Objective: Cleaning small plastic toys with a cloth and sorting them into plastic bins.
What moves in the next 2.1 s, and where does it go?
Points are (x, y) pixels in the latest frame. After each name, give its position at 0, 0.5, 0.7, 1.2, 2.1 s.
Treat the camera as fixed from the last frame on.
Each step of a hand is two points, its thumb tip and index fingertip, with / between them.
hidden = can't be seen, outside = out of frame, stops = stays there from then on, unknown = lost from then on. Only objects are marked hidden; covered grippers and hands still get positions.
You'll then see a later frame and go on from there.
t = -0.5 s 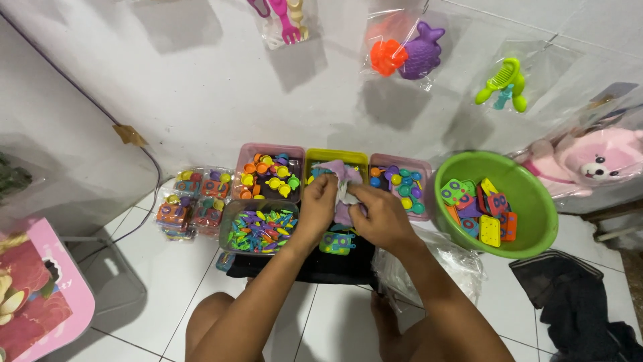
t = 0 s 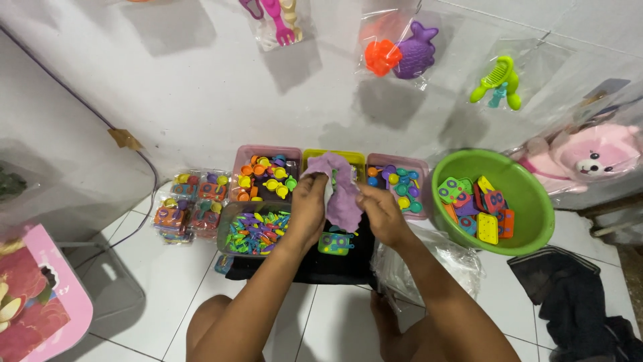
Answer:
lilac cleaning cloth: (340, 191) (341, 189) (339, 185) (341, 190) (326, 180)
left hand: (324, 170)/(331, 175) (320, 166)/(329, 172) (328, 177)/(334, 181) (335, 181)/(340, 186) (326, 175)/(323, 170)
right hand: (360, 199)/(348, 206) (364, 190)/(347, 192) (341, 195)/(344, 195) (344, 195)/(357, 202) (343, 190)/(346, 188)

